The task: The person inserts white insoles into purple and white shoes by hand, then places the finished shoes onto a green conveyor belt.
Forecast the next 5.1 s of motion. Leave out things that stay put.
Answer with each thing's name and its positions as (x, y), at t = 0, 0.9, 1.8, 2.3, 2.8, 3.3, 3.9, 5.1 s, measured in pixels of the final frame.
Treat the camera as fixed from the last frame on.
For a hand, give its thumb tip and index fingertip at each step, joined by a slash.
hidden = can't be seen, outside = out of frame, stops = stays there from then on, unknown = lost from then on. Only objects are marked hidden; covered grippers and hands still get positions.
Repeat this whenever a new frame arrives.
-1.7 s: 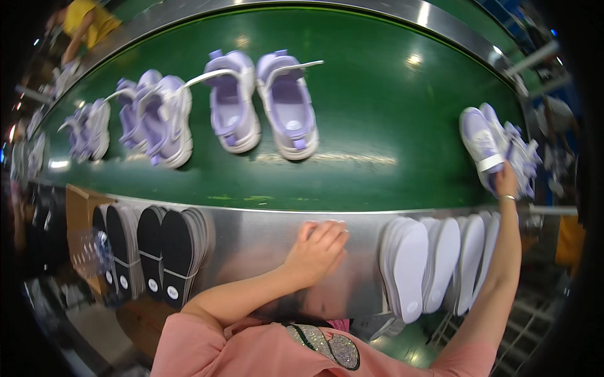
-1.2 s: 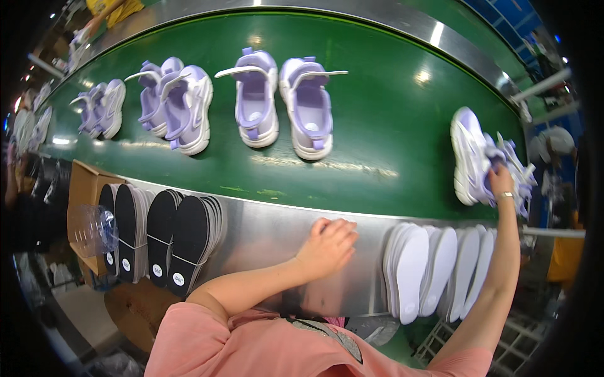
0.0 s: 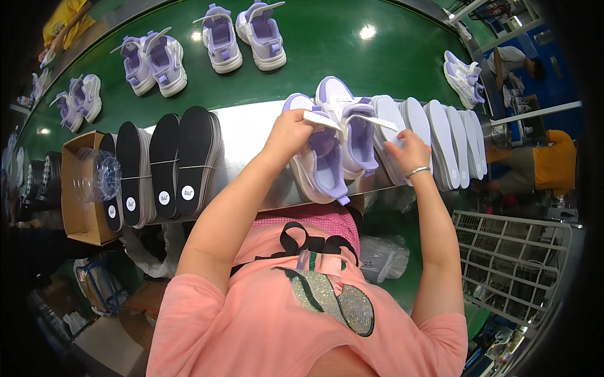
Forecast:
purple and white shoe: (314, 156) (311, 147) (315, 143) (321, 144) (372, 142) (372, 142) (372, 142) (317, 131)
white insole: (392, 134) (343, 168) (339, 163) (337, 161) (382, 161) (382, 161) (382, 161) (319, 147)
left hand: (316, 120)/(320, 123) (323, 133)/(316, 122) (320, 145)/(321, 122) (327, 142)/(328, 127) unknown
right hand: (390, 143)/(403, 138) (354, 193)/(363, 183) (330, 170)/(324, 158) (349, 192)/(343, 181) (424, 324)/(353, 313) outside outside (356, 266)/(353, 251)

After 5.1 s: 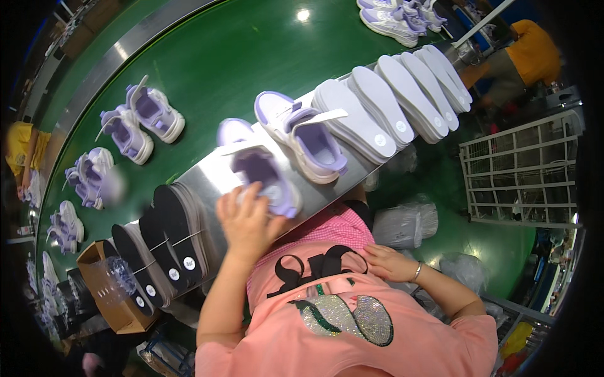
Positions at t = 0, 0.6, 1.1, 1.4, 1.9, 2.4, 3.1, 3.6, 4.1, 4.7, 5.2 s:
purple and white shoe: (258, 170) (251, 151) stops
purple and white shoe: (300, 137) (304, 131) (316, 142) (316, 144) (317, 142) (321, 138) (326, 136) (334, 141) (325, 134) (302, 130) (307, 142)
white insole: (266, 186) (262, 161) stops
white insole: (383, 104) (380, 96) (382, 160) (346, 148) (337, 141) (340, 142) (344, 143) (348, 153) (342, 148) (331, 147) (323, 147)
left hand: (281, 216)/(267, 201) (315, 124)/(302, 94) (313, 124)/(297, 111) (315, 126)/(302, 115) (317, 125)/(309, 115) (318, 124)/(308, 112) (316, 121)/(308, 118) (309, 120)/(319, 127) (313, 132)/(316, 127) (364, 154)/(360, 137) (93, 263)/(73, 265)
right hand: (371, 268)/(363, 254) (380, 112)/(393, 105) (375, 159)/(382, 166) (360, 165)/(366, 152) (350, 158)/(350, 155) (349, 155)/(346, 153) (361, 164)/(353, 155) (333, 126)/(324, 120) (365, 112)/(363, 114) (374, 138)/(372, 134) (352, 175)/(338, 163)

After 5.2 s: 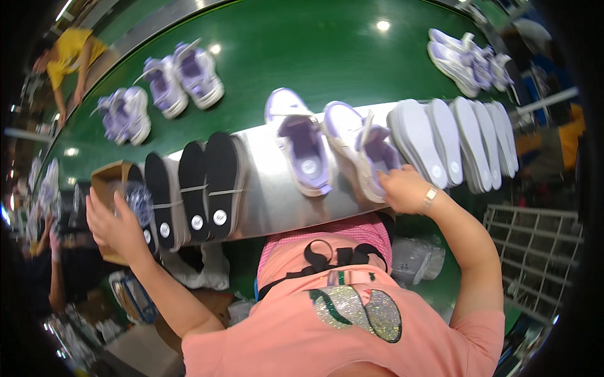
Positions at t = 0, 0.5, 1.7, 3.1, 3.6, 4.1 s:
purple and white shoe: (297, 141) (288, 119) (250, 55) stops
purple and white shoe: (362, 151) (341, 139) (289, 62) stops
purple and white shoe: (453, 69) (453, 69) (434, 66) (354, 161) (350, 155) (358, 156)
purple and white shoe: (454, 47) (454, 47) (461, 57) (394, 139) stops
white insole: (377, 162) (349, 156) hidden hidden hidden hidden
white insole: hidden (450, 142) (450, 142) (450, 119) (417, 144) (383, 170)
left hand: (113, 194)/(90, 190) (333, 149)/(314, 109) (347, 145)/(346, 129) (355, 150)/(344, 129) (356, 153)/(348, 132) (362, 158)/(356, 143)
right hand: (392, 196)/(384, 181) (388, 170)/(389, 155) (456, 70)/(460, 74) (455, 148)/(460, 147) (374, 181)/(377, 173) (394, 197)/(397, 175)

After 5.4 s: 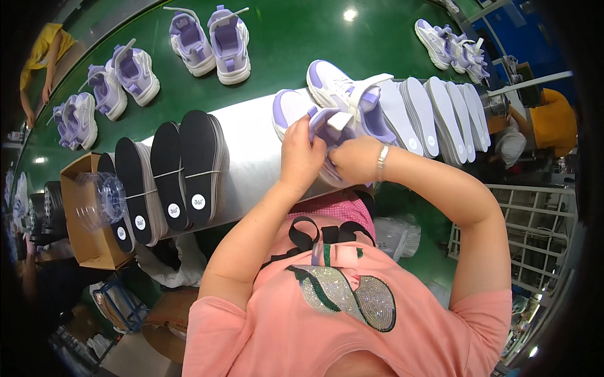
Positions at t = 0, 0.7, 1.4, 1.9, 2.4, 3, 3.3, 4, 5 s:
purple and white shoe: (314, 135) (326, 141) (303, 122) (286, 114) (271, 118) (291, 111) stops
purple and white shoe: (351, 102) (351, 102) (351, 102) (351, 107) (350, 107) (362, 113) (363, 123) (372, 125) (377, 126)
white insole: hidden hidden (311, 151) (289, 127) (278, 126) (303, 120) stops
white insole: hidden hidden hidden (422, 113) (423, 107) (443, 138) (399, 149) (394, 139) (397, 134)
left hand: (316, 139)/(309, 117) (308, 106)/(318, 115) (307, 121)/(300, 113) (268, 115)/(263, 108) (297, 175)/(283, 156) (363, 100)/(350, 91) (366, 108)/(355, 98) (375, 120)/(368, 108) (381, 118)/(375, 108)
right hand: (345, 172)/(340, 163) (337, 120)/(325, 111) (395, 119)/(395, 114) (379, 154)/(380, 137) (423, 117)/(431, 113) (449, 137)/(444, 149) (389, 150)/(393, 148) (402, 167)/(406, 166) (407, 156)/(407, 152)

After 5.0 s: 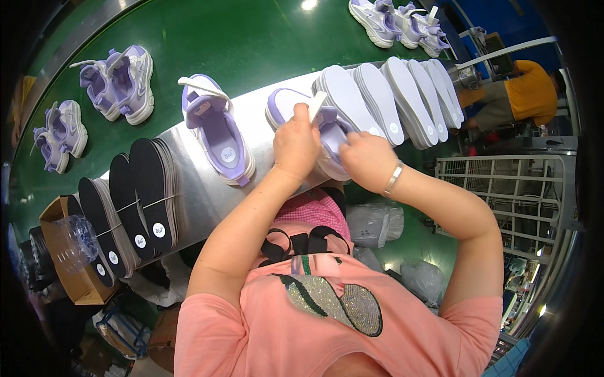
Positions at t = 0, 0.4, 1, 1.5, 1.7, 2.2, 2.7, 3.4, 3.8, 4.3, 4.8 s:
purple and white shoe: (217, 129) (217, 129) (217, 129) (217, 129) (217, 129) (217, 129) (217, 129) (217, 129) (217, 129) (217, 129) (235, 116)
white insole: (334, 139) (334, 138) (335, 136) (330, 153) (329, 146) hidden hidden (332, 139) (328, 149) (329, 153) (329, 147)
left hand: (314, 122)/(305, 112) (314, 117)/(304, 111) (315, 116)/(304, 108) (295, 144)/(287, 135) (303, 140)/(293, 127) (314, 119)/(304, 108) (316, 116)/(307, 105) (310, 124)/(300, 112) (295, 142)/(291, 134) (316, 113)/(307, 109) (291, 136)/(245, 111)
right hand: (352, 161)/(352, 156) (333, 145)/(333, 144) (354, 163)/(352, 155) (378, 123)/(364, 107) (356, 170)/(351, 161) (335, 148)/(336, 147) (343, 150)/(343, 149) (359, 167)/(352, 163) (369, 149)/(364, 135) (350, 166)/(355, 141) (330, 196)/(326, 168)

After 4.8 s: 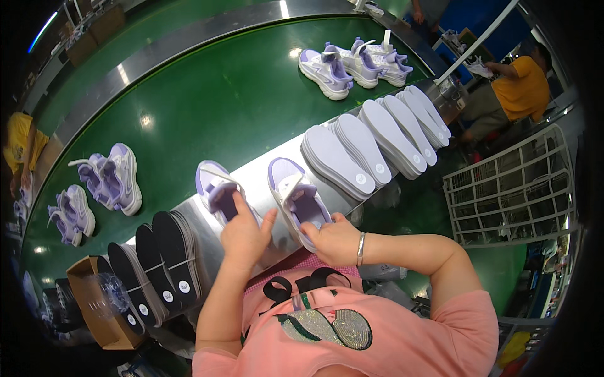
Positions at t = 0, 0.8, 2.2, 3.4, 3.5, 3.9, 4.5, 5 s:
purple and white shoe: (226, 198) (169, 114) (164, 128) stops
purple and white shoe: (299, 203) (206, 125) (198, 127) stops
purple and white shoe: (325, 74) (325, 74) (273, 192) (274, 193) (269, 192) (277, 193) (280, 191) (282, 190)
white insole: (341, 160) (341, 160) (341, 160) (298, 199) (299, 198) (305, 192) (309, 188) hidden
left hand: (273, 212)/(232, 195) (191, 125)/(171, 109) (273, 194)/(254, 177) (279, 188)/(269, 174) (281, 185)/(266, 174) (280, 189)/(269, 172) (281, 190)/(269, 174) (285, 190)/(277, 176)
right hand: (320, 256)/(313, 232) (299, 134)/(296, 117) (306, 224)/(308, 208) (310, 210)/(309, 206) (295, 206)/(295, 199) (321, 209)/(324, 201) (319, 193)/(320, 192) (306, 203)/(300, 197)

